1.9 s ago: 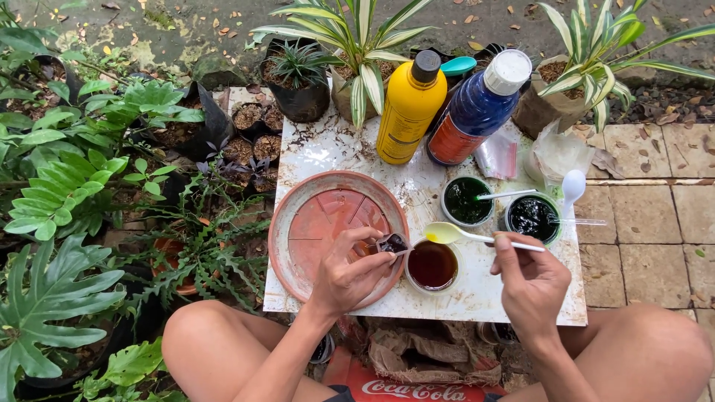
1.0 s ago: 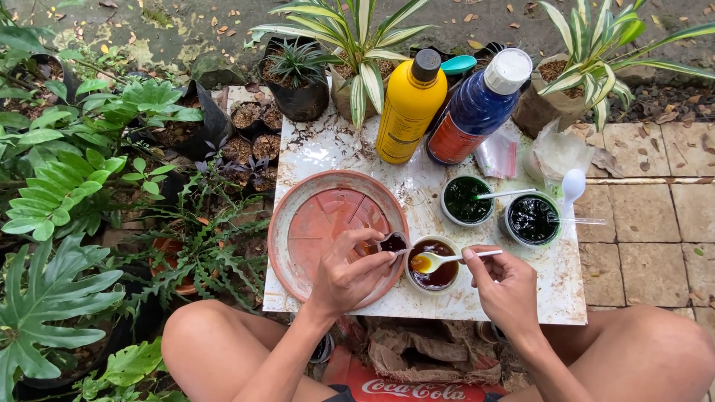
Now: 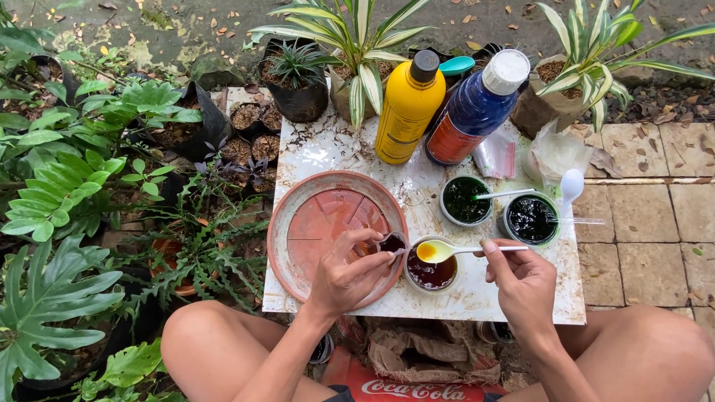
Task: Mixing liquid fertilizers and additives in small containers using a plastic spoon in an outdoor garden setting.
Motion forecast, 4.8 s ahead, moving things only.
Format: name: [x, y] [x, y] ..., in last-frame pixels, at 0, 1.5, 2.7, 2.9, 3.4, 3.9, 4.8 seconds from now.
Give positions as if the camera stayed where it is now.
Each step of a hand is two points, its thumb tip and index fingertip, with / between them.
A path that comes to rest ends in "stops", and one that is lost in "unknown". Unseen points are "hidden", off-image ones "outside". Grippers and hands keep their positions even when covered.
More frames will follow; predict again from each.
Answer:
white plastic spoon with yellow-stained bowl: [469, 249] [453, 257] [474, 247] [477, 241] [438, 253] [465, 252] [467, 255]
right hand: [486, 245]/[481, 243] [465, 254]/[459, 251] [492, 243]/[489, 240] [497, 240]/[492, 238] [450, 262]/[450, 251] [479, 250]/[477, 246] [478, 250]/[497, 230]

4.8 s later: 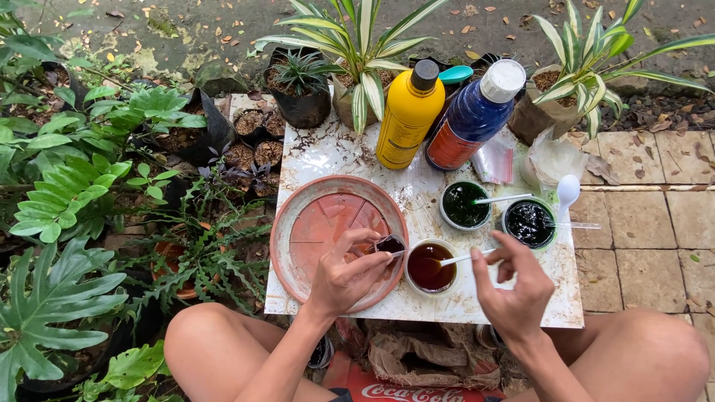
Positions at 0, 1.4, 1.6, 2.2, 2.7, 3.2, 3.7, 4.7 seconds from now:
left hand: [386, 263]/[388, 255] [389, 259]/[380, 219] [383, 253]/[378, 217] [380, 248]/[379, 224] [375, 247]/[373, 225] [368, 248]/[371, 244] [375, 248]/[379, 246] [380, 246]/[384, 245]
right hand: [477, 252]/[495, 233] [407, 249]/[405, 252] [406, 247]/[404, 253] [403, 243]/[399, 249] [397, 244]/[395, 249] [402, 245]/[397, 247] stops

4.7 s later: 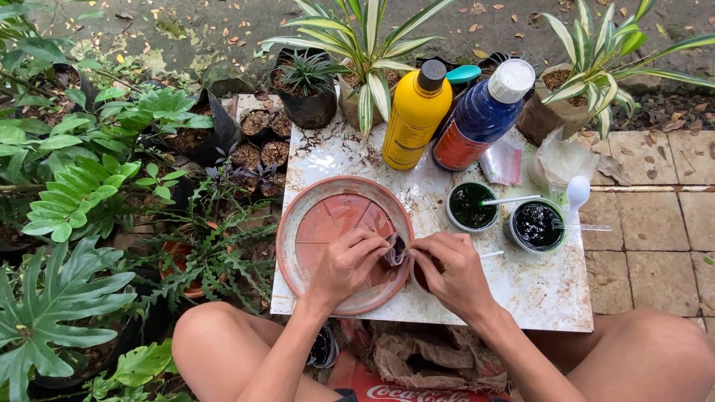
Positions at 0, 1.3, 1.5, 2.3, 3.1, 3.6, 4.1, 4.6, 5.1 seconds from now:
white plastic spoon with yellow-stained bowl: [475, 258] [475, 258] [475, 258] [475, 258] [475, 258] [475, 258] [462, 253] [464, 249] [480, 241]
left hand: [386, 247]/[390, 246] [395, 253]/[392, 241] [398, 256]/[395, 244] [399, 259]/[399, 244] [398, 265]/[398, 265] [397, 269]/[394, 263] [394, 263]/[394, 263] stops
right hand: [412, 250]/[408, 249] [408, 256]/[408, 245] [410, 256]/[405, 241] [413, 254]/[410, 254] [419, 252]/[410, 248] [491, 236]/[504, 216] [467, 253]/[471, 243] [469, 246]/[467, 240] [496, 233]/[492, 229]

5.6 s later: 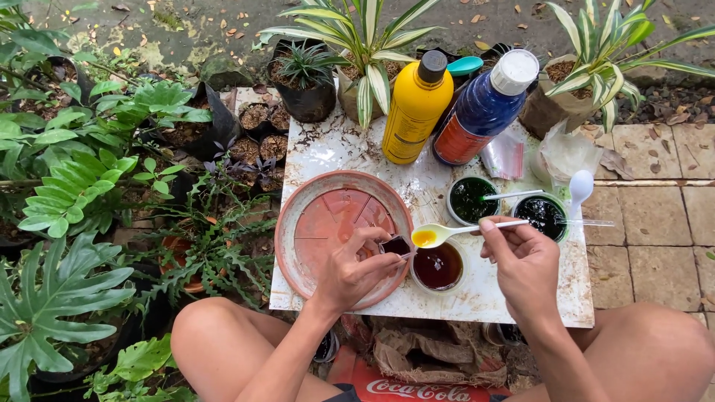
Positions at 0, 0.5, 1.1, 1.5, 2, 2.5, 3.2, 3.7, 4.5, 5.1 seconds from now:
white plastic spoon with yellow-stained bowl: [467, 229] [446, 241] [460, 247] [462, 246] [469, 242] [474, 231] [438, 243] [468, 242] stops
right hand: [484, 225]/[482, 220] [457, 249]/[455, 237] [470, 242]/[470, 234] [471, 242]/[471, 236] [484, 236]/[482, 229] [492, 226]/[490, 220] [448, 252]/[447, 239] [483, 235]/[483, 227] [471, 246]/[471, 239] [478, 240]/[475, 233]

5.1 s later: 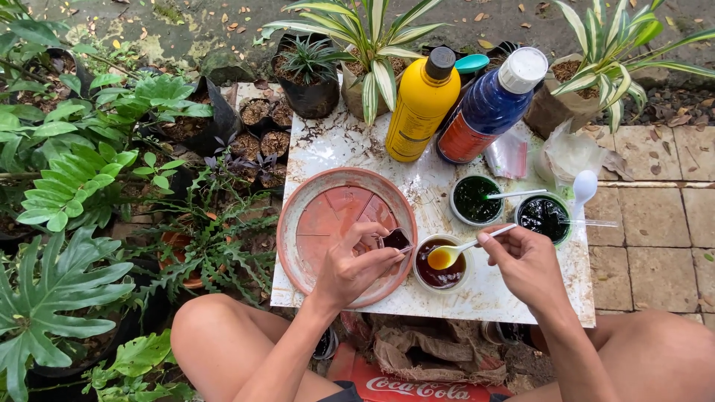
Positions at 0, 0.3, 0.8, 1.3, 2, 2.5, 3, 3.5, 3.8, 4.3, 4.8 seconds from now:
white plastic spoon with yellow-stained bowl: [469, 245] [476, 239] [459, 228] [467, 233] [465, 255] [465, 254] [469, 252] [489, 245] [483, 238] [442, 245] [493, 234]
right hand: [481, 239]/[479, 231] [491, 233]/[489, 226] [475, 227]/[475, 218] [479, 241]/[478, 230] [481, 252]/[478, 246] [476, 251]/[473, 249] [483, 248]/[480, 243] [508, 242]/[507, 237] [502, 238]/[501, 233] [455, 252]/[455, 239] [509, 236]/[507, 230]

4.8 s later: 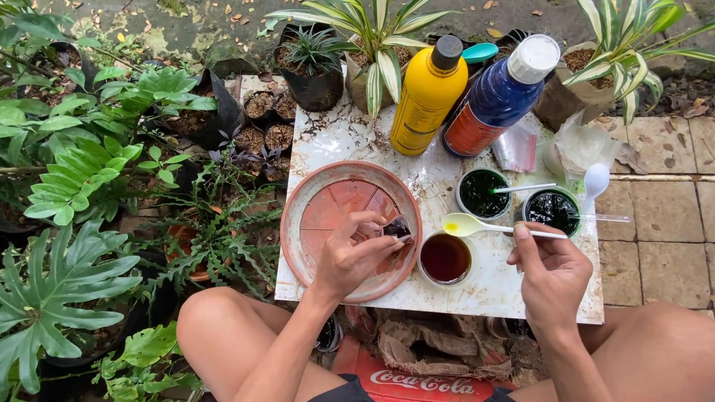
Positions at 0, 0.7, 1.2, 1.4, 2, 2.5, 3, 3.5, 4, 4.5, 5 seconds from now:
white plastic spoon with yellow-stained bowl: [500, 229] [473, 249] [477, 248] [479, 248] [496, 233] [446, 236] [490, 232] [492, 244] stops
right hand: [516, 231]/[515, 224] [486, 247]/[483, 242] [487, 245]/[485, 243] [494, 243]/[493, 236] [515, 231]/[514, 228] [460, 243]/[461, 229] [503, 236]/[503, 229] [509, 241]/[508, 236] [503, 243]/[502, 238] stops

